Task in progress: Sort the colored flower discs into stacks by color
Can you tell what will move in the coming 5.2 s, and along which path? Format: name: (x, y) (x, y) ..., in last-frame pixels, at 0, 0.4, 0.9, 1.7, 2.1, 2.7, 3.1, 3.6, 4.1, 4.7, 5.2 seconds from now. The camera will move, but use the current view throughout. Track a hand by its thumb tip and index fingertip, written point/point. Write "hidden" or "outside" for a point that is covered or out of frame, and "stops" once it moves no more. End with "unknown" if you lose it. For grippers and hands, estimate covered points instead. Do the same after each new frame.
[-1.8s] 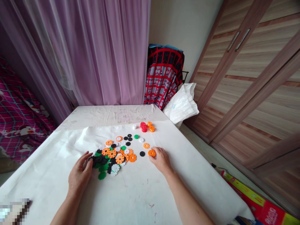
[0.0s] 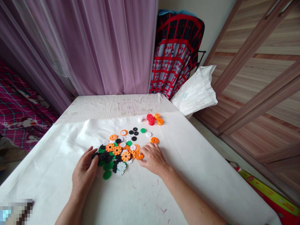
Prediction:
orange flower disc: (140, 156) (157, 139) (155, 140) (155, 140) (154, 140) (154, 140) (154, 140) hidden hidden hidden hidden
orange flower disc: (126, 156) (126, 156) (126, 156) (126, 156) (126, 156) (122, 162) (125, 160) (155, 138) stops
right hand: (138, 159)/(140, 156) (157, 141)/(157, 139) (156, 143)/(156, 141) (154, 143)/(157, 139) (133, 152)/(130, 151) (120, 166)/(119, 161) (123, 164)/(121, 158) (155, 140)/(157, 132) (155, 142)/(155, 134) (139, 150)/(137, 145) (137, 149)/(136, 138)

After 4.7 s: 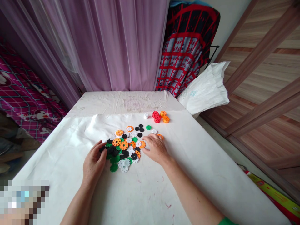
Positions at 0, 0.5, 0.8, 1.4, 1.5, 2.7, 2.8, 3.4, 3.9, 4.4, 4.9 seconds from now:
orange flower disc: (143, 144) (144, 143) (146, 143) (146, 145) (155, 137) (159, 137) (160, 137) (160, 137) (160, 137) hidden hidden
orange flower disc: (138, 154) (138, 154) (138, 154) (138, 154) (138, 154) (138, 154) (138, 154) (137, 155) (161, 131) (160, 136) (160, 136)
right hand: (144, 146)/(142, 141) (142, 145)/(141, 134) (147, 142)/(147, 129) (147, 146)/(146, 137) (153, 140)/(154, 131) (153, 141)/(148, 141) (145, 149)/(140, 148) (137, 158)/(138, 152) (160, 133)/(159, 131) (160, 134)/(161, 134) (158, 140)/(160, 132)

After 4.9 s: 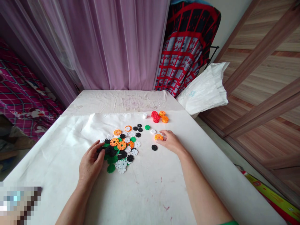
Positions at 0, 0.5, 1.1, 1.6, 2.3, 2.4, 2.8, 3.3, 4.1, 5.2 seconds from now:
orange flower disc: (131, 144) (131, 144) (131, 144) (131, 144) (130, 144) (129, 144) (144, 139) (159, 135) (157, 134) (159, 138)
left hand: (103, 150)/(104, 146) (103, 150)/(104, 146) (103, 150)/(104, 146) (104, 150)/(105, 146) (103, 150)/(105, 146) (103, 150)/(105, 145) (103, 150)/(105, 145) (104, 150)/(105, 146) (104, 150)/(105, 146) (120, 159)/(118, 143)
right hand: (157, 140)/(159, 133) (155, 137)/(157, 136) (156, 139)/(162, 138) (156, 139)/(161, 138) (127, 150)/(130, 144) (127, 150)/(130, 142) (146, 139)/(145, 137) (162, 133)/(163, 133) (155, 135)/(158, 136) (125, 148)/(122, 145)

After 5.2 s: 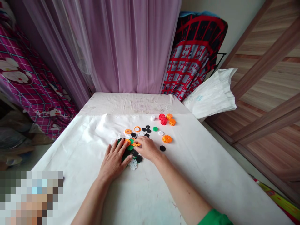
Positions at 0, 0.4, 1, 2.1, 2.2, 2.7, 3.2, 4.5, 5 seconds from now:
orange flower disc: (136, 144) (174, 134) (165, 138) (165, 138) hidden hidden hidden hidden hidden
orange flower disc: (137, 129) (137, 129) (137, 129) (137, 129) (137, 129) (139, 128) (143, 128) (166, 138) (166, 138)
left hand: (131, 156)/(128, 142) (137, 159)/(135, 145) (132, 155)/(132, 145) (119, 147)/(122, 141) (118, 147)/(121, 142) (119, 147)/(121, 142) (120, 147)/(121, 142) (119, 146)/(120, 142) (116, 146)/(117, 141)
right hand: (135, 146)/(133, 144) (173, 132)/(172, 133) (172, 134)/(170, 135) (168, 133)/(163, 131) (156, 130)/(150, 128) (138, 134)/(137, 129) (146, 128)/(143, 127) (159, 131)/(158, 132) (126, 132)/(128, 129)

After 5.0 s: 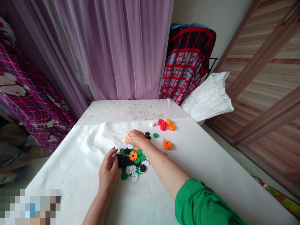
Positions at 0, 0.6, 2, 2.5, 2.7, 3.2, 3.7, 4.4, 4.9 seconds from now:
orange flower disc: (127, 137) (171, 141) (168, 144) hidden hidden hidden hidden hidden hidden
orange flower disc: (133, 156) (133, 156) (143, 149) (168, 142) (167, 143) (167, 143) (167, 143) hidden hidden
orange flower disc: (137, 148) (137, 148) (137, 148) (137, 148) (137, 148) (137, 148) (136, 152) (169, 141) (166, 143)
left hand: (115, 156)/(117, 151) (118, 156)/(119, 151) (117, 157)/(118, 151) (118, 156)/(118, 151) (118, 157)/(118, 151) (118, 157)/(119, 151) (122, 158)/(123, 151) stops
right hand: (125, 141)/(128, 137) (170, 137)/(173, 138) (146, 146)/(145, 147) (171, 139)/(171, 141) (172, 139)/(171, 141) (160, 139)/(157, 140) (136, 155)/(136, 152) (170, 139)/(172, 139) (165, 149)/(166, 133)

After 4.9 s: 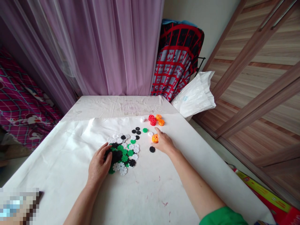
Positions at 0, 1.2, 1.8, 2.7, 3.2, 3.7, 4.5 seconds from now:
stack of orange flower discs: (155, 139) (165, 127) stops
black flower disc: (132, 162) (132, 162) (132, 162) (132, 162) (134, 154) (152, 144) (152, 145)
left hand: (111, 152)/(112, 147) (112, 153)/(112, 146) (133, 166)/(131, 151) (109, 155)/(104, 148) (98, 147)/(97, 142) (98, 147)/(98, 143) (99, 149)/(98, 143)
right hand: (154, 144)/(156, 129) (163, 129)/(170, 121) (154, 152)/(151, 147) (147, 150)/(146, 144) (133, 156)/(133, 152) (153, 146)/(153, 143) (152, 148)/(151, 144)

